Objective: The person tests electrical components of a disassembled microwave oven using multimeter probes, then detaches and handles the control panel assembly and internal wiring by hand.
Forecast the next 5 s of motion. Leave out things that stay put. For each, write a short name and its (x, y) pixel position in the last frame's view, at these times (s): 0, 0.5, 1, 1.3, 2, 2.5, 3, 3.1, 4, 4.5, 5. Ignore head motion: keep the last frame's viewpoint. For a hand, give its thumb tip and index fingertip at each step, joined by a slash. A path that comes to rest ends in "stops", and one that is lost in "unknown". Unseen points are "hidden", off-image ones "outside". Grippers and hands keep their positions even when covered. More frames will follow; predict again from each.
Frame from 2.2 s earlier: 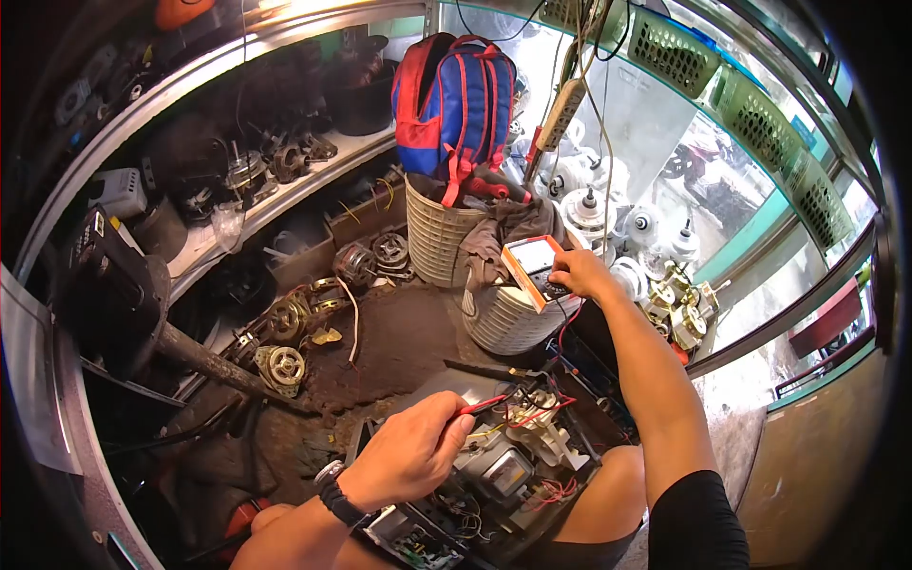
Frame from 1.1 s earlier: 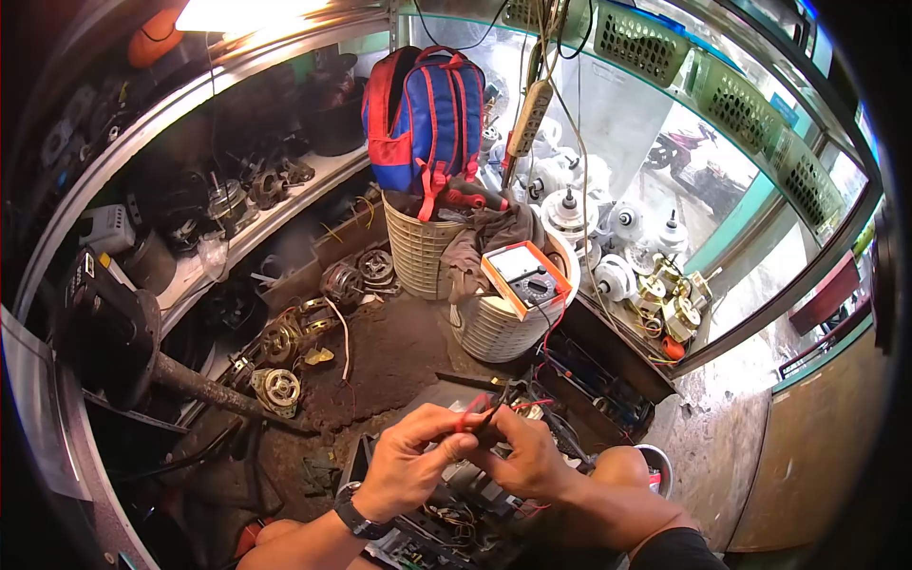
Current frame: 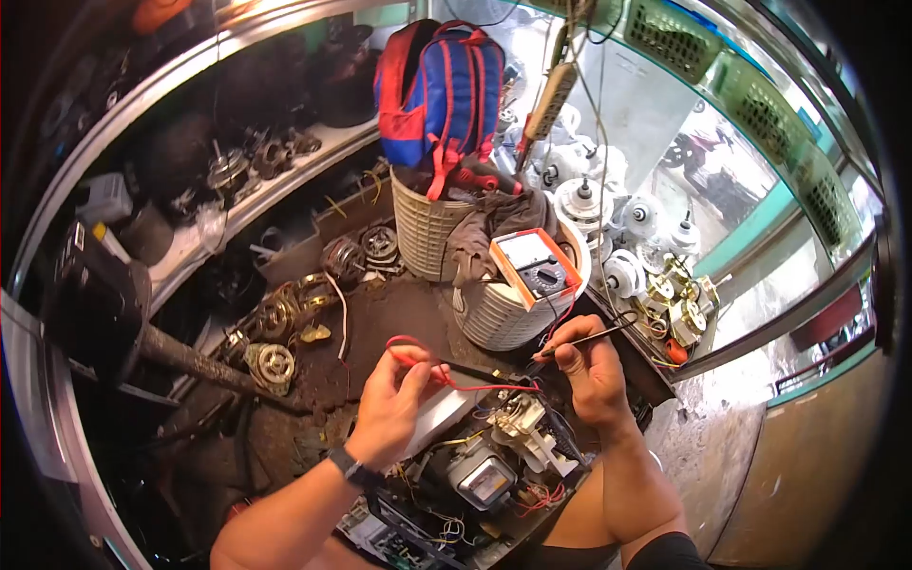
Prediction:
red multimeter probe: (425, 368) (469, 380) (471, 393) stops
black multimeter probe: (584, 339) (534, 341) (508, 348) (495, 353) stops
left hand: (427, 364)/(429, 361) (458, 373)/(462, 372) (460, 385)/(470, 386) (462, 385)/(471, 388) stops
right hand: (545, 357)/(548, 350) (515, 361)/(518, 354) (500, 351)/(510, 356) (490, 355)/(505, 359) (491, 362)/(509, 364) (492, 365)/(512, 366) (491, 368)/(511, 369) stops

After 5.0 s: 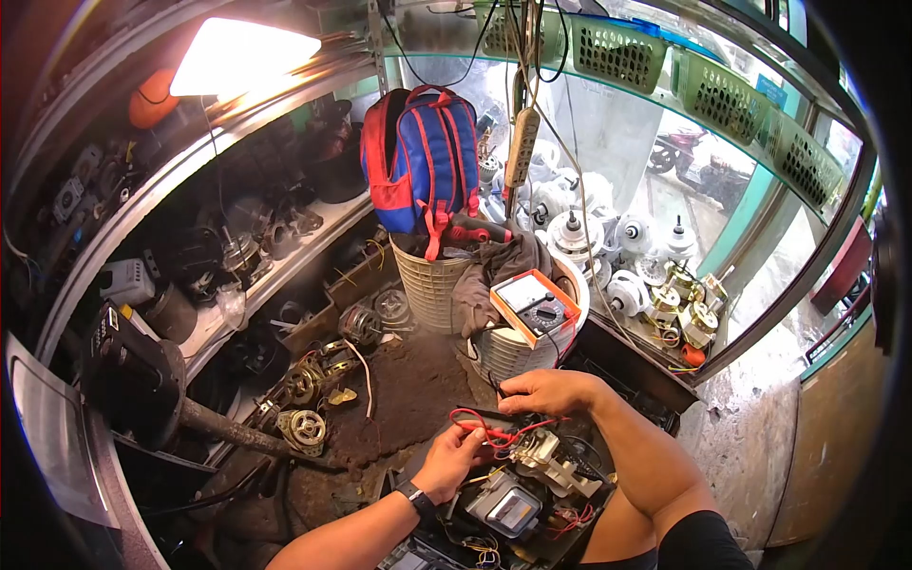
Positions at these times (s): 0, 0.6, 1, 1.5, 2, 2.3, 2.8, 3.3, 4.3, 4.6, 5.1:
red multimeter probe: (487, 433) (490, 431) (483, 427) (491, 428) (494, 432) (496, 436) (497, 434) (496, 436) (441, 413) (405, 426) (461, 381)
black multimeter probe: (503, 395) (502, 395) (505, 388) (506, 394) (502, 391) (501, 393) (499, 395) (498, 398) (529, 360) (514, 419) (553, 382)
left hand: (481, 429)/(488, 427) (481, 429)/(488, 428) (475, 424)/(482, 424) (481, 425)/(487, 423) (487, 430)/(494, 428) (488, 432)/(494, 432) (488, 432)/(496, 432) (489, 432)/(496, 430) (438, 410)/(448, 404) (427, 445)/(434, 416) (441, 473)/(453, 407)
right hand: (500, 409)/(514, 409) (501, 408)/(513, 409) (497, 393)/(511, 398) (498, 393)/(511, 393) (497, 399)/(514, 398) (496, 403)/(516, 399) (496, 408)/(519, 407) (496, 411)/(514, 408) (521, 368)/(512, 366) (501, 469)/(493, 423) (496, 394)/(487, 404)

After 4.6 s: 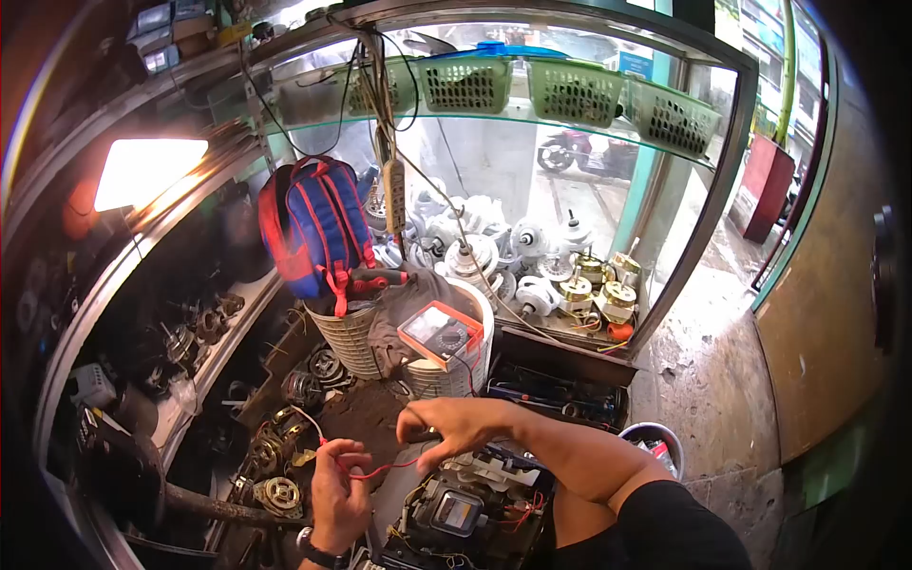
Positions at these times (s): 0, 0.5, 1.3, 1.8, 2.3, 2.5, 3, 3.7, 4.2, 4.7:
red multimeter probe: (335, 456) (369, 411) (479, 320) (438, 362) (419, 389) (416, 388) (403, 382) (387, 375) (379, 374) (376, 373)
black multimeter probe: (420, 432) (447, 395) (487, 337) (432, 357) (429, 390) (427, 388) (423, 383) (417, 377) stops
open microwave oven chassis: (459, 510) (459, 510) (459, 510) (449, 504) (444, 504) (447, 502) (431, 498) (426, 493) (419, 491) (412, 486)
left hand: (358, 468)/(355, 443) (375, 488)/(360, 431) (399, 567)/(380, 547) (385, 559)/(370, 550) (365, 560)/(349, 530) (366, 567)/(337, 541) (360, 551)/(353, 555) outside (323, 556)/(324, 559) (322, 557)/(326, 541)
right hand: (420, 475)/(408, 440) (399, 415)/(399, 425) (467, 327)/(468, 350) (431, 377)/(435, 390) (417, 408)/(427, 414) (415, 412)/(423, 412) (395, 401)/(408, 400) (383, 397)/(395, 395) (374, 395)/(387, 390) (374, 394)/(386, 388)

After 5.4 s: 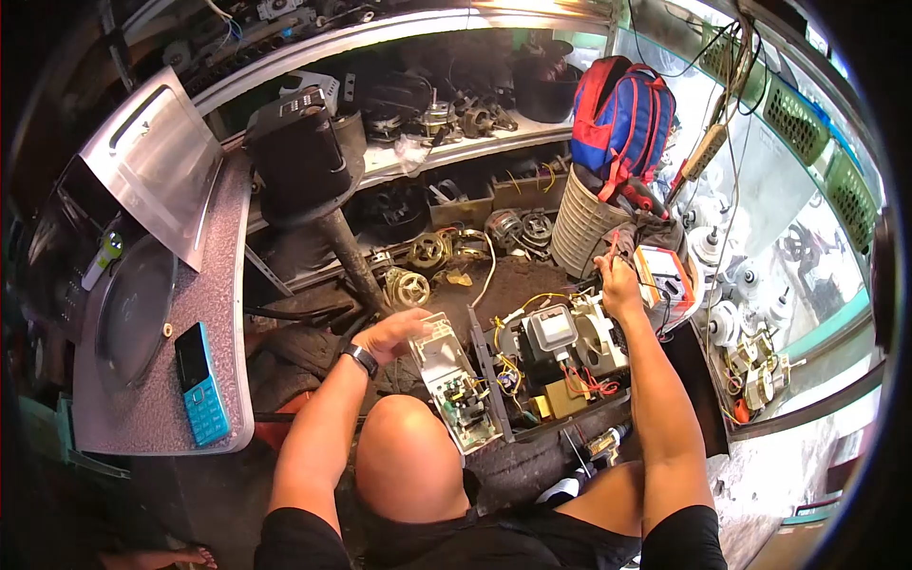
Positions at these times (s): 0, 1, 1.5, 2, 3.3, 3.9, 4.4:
red multimeter probe: (614, 251) (622, 251) (634, 260) (698, 291) (650, 343) (620, 359) (609, 343)
black multimeter probe: (638, 282) (644, 286) (668, 292) (697, 298) (541, 322) (584, 341) (593, 339)
microwave control panel with circuit board: (455, 386) (464, 385) (479, 385) stops
left hand: (430, 332)/(443, 325) (446, 318)/(465, 326) (410, 312)/(425, 317) (464, 339)/(470, 311) (534, 334)/(534, 325) (567, 353)/(582, 336) (587, 346)/(589, 347)
right hand: (600, 263)/(602, 266) (607, 261)/(607, 265) (621, 260)/(618, 267) (720, 289)/(701, 297) (656, 357)/(636, 367) (642, 383)/(618, 372) (636, 358)/(621, 355)

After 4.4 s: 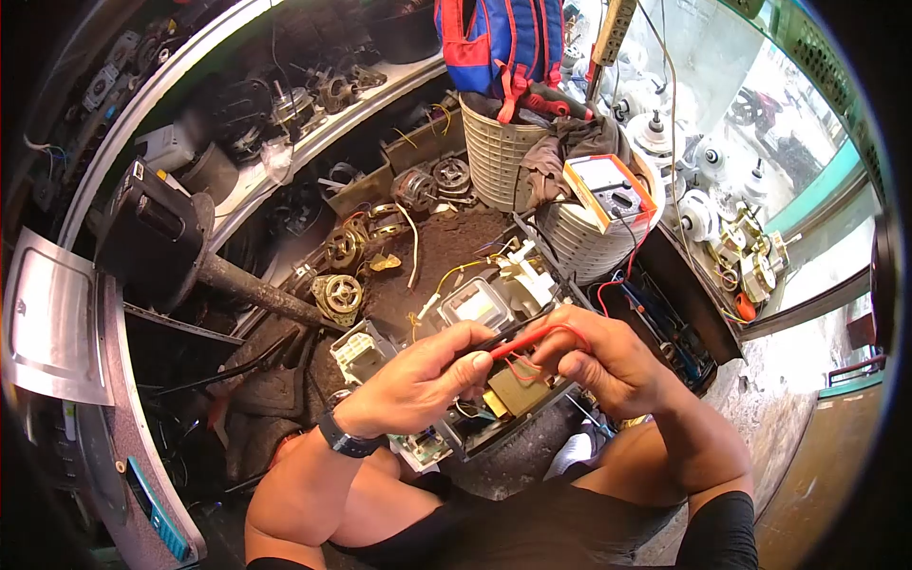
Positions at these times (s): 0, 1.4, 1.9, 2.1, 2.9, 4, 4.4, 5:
red multimeter probe: (519, 343) (400, 370) (338, 404) (304, 469) hidden (769, 295) (758, 293) (752, 303)
black multimeter probe: (499, 339) (386, 354) (331, 375) (310, 439) (610, 455) (776, 296) (768, 291) (759, 304)
black power cord: hidden hidden hidden hidden hidden (583, 332) (628, 378) (531, 386)
left hand: (486, 357)/(500, 348) (379, 374)/(395, 364) (310, 408)/(349, 394) (280, 459)/(330, 454) (603, 468)/(603, 436) (597, 378)/(577, 346) (632, 433)/(643, 412) (557, 366)/(601, 358)
right hand: (561, 365)/(542, 359) (605, 224)/(645, 186) (607, 218)/(647, 183) (605, 223)/(648, 186) (631, 464)/(628, 450) (767, 304)/(752, 294) (757, 300)/(744, 294) (745, 311)/(734, 307)

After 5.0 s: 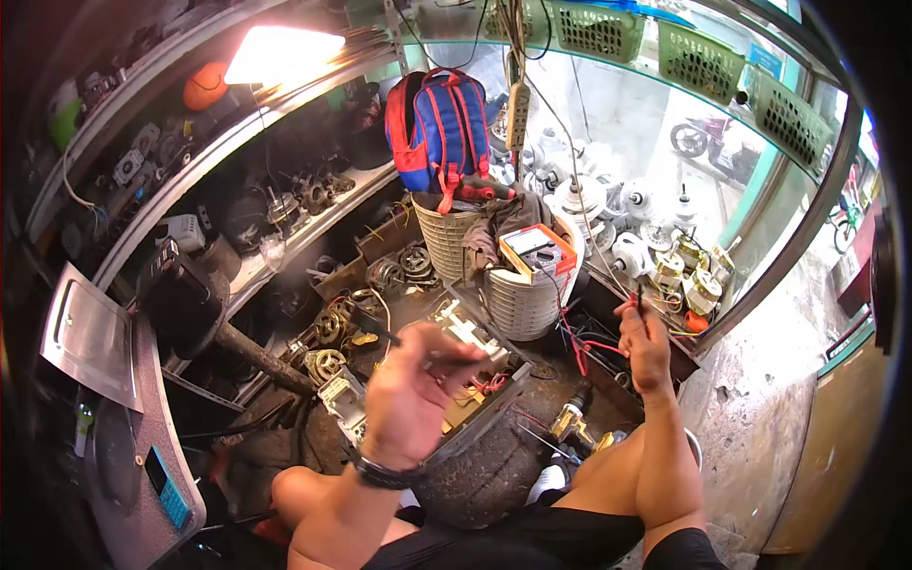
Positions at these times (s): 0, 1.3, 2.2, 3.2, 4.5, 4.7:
red multimeter probe: (633, 304) (586, 355) (438, 354) (395, 365) (378, 369) (380, 366)
black multimeter probe: (640, 302) hidden (437, 345) (423, 339) (431, 294) (433, 293)
black power cord: (373, 322) (527, 522) (375, 442) (384, 429) hidden hidden
left hand: (415, 338)/(441, 335) (467, 501)/(482, 494) (363, 348)/(360, 339) (375, 354)/(377, 359) stops
right hand: (625, 311)/(618, 311) (582, 362)/(593, 359) (449, 362)/(448, 348) (421, 342)/(424, 334) (432, 286)/(436, 284) (433, 289)/(435, 286)

